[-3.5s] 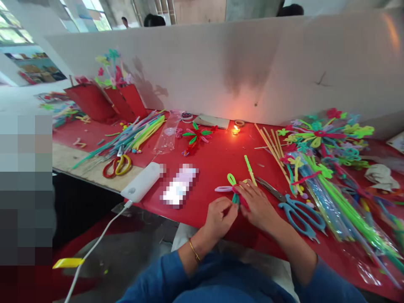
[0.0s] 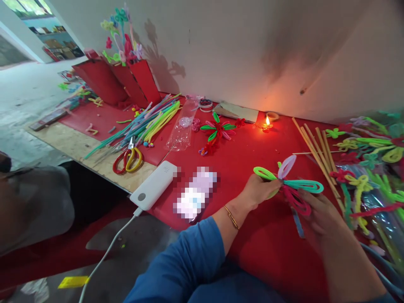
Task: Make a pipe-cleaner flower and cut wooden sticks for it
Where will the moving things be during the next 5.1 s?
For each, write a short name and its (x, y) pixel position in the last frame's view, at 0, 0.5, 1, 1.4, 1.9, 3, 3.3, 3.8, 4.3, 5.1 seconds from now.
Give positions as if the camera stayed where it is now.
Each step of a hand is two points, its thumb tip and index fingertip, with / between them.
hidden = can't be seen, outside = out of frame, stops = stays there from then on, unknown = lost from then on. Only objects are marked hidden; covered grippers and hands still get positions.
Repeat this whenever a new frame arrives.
multicolored looped pipe-cleaner flower: (282, 182) (285, 184) (283, 184) (283, 185) (284, 186) (286, 183) (287, 184) (273, 171) (271, 173) (262, 169)
green and blue wrapped stick: (293, 212) (293, 212) (293, 212) (293, 212) (293, 212) (293, 212) (293, 212) (293, 212) (298, 214) (339, 216)
left hand: (286, 182)/(283, 185) (295, 187)/(289, 190) (292, 187)/(287, 190) (293, 187)/(288, 188) (292, 188)/(286, 190) (291, 185)/(286, 186) (291, 185)/(286, 188) (275, 172)/(274, 177) (275, 173)/(274, 176) (265, 168)/(264, 172)
right hand: (297, 190)/(297, 187) (295, 190)/(296, 186) (293, 190)/(293, 185) (295, 190)/(295, 187) (294, 190)/(293, 188) (298, 188)/(291, 185) (298, 188)/(290, 186) (290, 196)/(291, 196) (293, 210)/(292, 202) (340, 232)/(334, 220)

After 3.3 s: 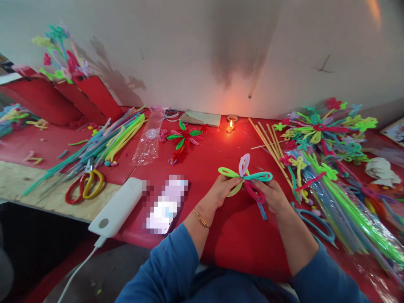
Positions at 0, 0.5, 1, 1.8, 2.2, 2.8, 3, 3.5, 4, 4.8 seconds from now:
multicolored looped pipe-cleaner flower: (244, 178) (233, 169) (231, 171) (223, 168) (225, 168) (221, 168) (221, 169) (218, 168) (218, 169) (221, 182)
green and blue wrapped stick: (259, 202) (259, 202) (253, 198) (272, 190) (259, 204) (265, 196) (264, 205) (257, 203) (252, 204) (255, 209)
left hand: (245, 179)/(243, 182) (233, 170)/(235, 174) (233, 170)/(234, 173) (225, 167)/(225, 172) (227, 168)/(227, 171) (225, 166)/(224, 170) (223, 166)/(223, 172) (221, 166)/(222, 171) (222, 167)/(222, 172) (224, 181)/(225, 187)
right hand: (252, 180)/(248, 179) (252, 188)/(254, 187) (256, 200)/(255, 193) (288, 209)/(284, 200) (277, 219)/(270, 210) (276, 216)/(270, 209) (272, 216)/(266, 208) (271, 217)/(265, 209) (265, 220)/(260, 212) (271, 219)/(265, 216)

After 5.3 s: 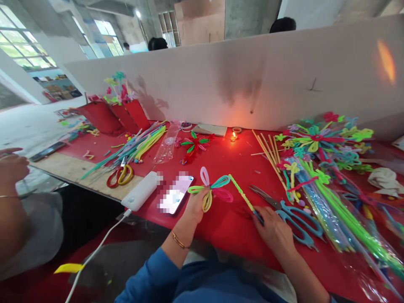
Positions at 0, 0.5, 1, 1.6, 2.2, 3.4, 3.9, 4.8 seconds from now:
multicolored looped pipe-cleaner flower: (210, 187) (210, 185) (219, 183) (221, 190) (223, 197) (225, 193) stops
green and blue wrapped stick: (247, 200) (260, 214) (240, 214) (246, 212) (251, 199) stops
red stem with green leaves: (306, 183) (306, 183) (306, 183) (306, 183) (306, 183) (306, 183) (304, 182) (296, 182)
right hand: (255, 213)/(253, 207) (270, 240)/(266, 234) (256, 231)/(248, 225) (263, 229)/(257, 225) (269, 219)/(265, 213) (286, 212)/(282, 208) (311, 186)/(301, 181) (297, 177)/(298, 175)

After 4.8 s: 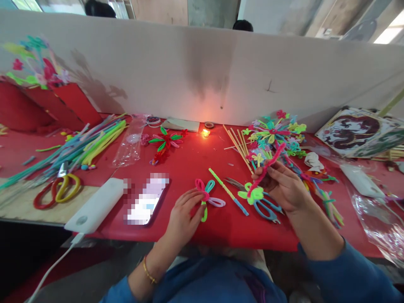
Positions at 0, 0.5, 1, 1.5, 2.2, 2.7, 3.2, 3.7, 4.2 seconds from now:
multicolored looped pipe-cleaner flower: (206, 197) (206, 197) (206, 197) (206, 197) (205, 200) (208, 195) (201, 179) (206, 186) (199, 183)
red stem with green leaves: (265, 173) (240, 184) (237, 185) (235, 184) (251, 184) (255, 188) (231, 213) (223, 219) (223, 209)
left hand: (204, 206)/(207, 197) (220, 206)/(224, 198) (217, 202)/(220, 199) (215, 197)/(219, 199) (203, 204)/(210, 198) (204, 197)/(210, 192) (202, 183)/(202, 183) (212, 189)/(206, 185) (204, 183)/(200, 186)
right hand: (267, 168)/(267, 167) (245, 180)/(245, 178) (244, 181)/(238, 177) (242, 179)/(239, 177) (254, 180)/(251, 177) (257, 182)/(257, 183) (225, 199)/(222, 205) (215, 202)/(217, 207) (228, 196)/(222, 200)

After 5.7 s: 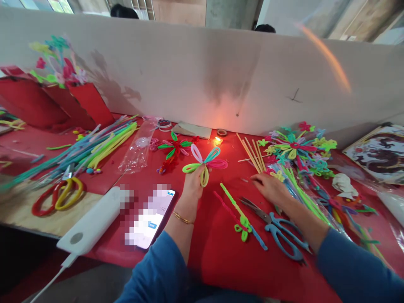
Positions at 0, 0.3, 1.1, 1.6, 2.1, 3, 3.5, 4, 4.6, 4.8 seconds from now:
thin translucent glue stick: (247, 180) (244, 179) (222, 141) (224, 141) (223, 140) (226, 161) stops
right hand: (251, 183)/(247, 182) (246, 179)/(247, 180) (223, 141)/(222, 140) (223, 141)/(222, 140) (223, 140)/(223, 140) (220, 166)/(216, 167) stops

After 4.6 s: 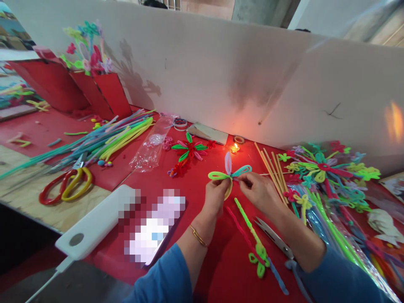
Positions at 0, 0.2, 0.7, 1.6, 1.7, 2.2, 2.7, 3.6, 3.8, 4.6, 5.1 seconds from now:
multicolored looped pipe-cleaner flower: (230, 177) (229, 176) (231, 177) (223, 173) (220, 171) (222, 170) (224, 172) (234, 177) (237, 179) (238, 181) (237, 184)
red stem with green leaves: (246, 239) (246, 239) (246, 239) (246, 239) (246, 239) (246, 239) (256, 226) (256, 216) (253, 215) stops
thin translucent glue stick: (251, 176) (249, 175) (251, 176) (261, 178) (267, 176) hidden hidden hidden hidden hidden hidden
left hand: (233, 178)/(232, 180) (231, 178)/(230, 179) (232, 178)/(232, 179) (224, 174)/(224, 174) (222, 173)/(222, 174) (223, 173)/(223, 173) (224, 173)/(224, 173) (235, 180)/(234, 180) (236, 182)/(235, 183) (240, 183)/(237, 188) (243, 186)/(238, 190)
right hand: (241, 181)/(237, 182) (241, 182)/(237, 182) (243, 183)/(238, 184) (257, 180)/(254, 179) (262, 179)/(259, 177) (252, 199)/(250, 198) (252, 205)/(252, 208) (251, 188)/(251, 191) (247, 190)/(247, 193) (242, 189)/(241, 193) (241, 191)/(240, 193)

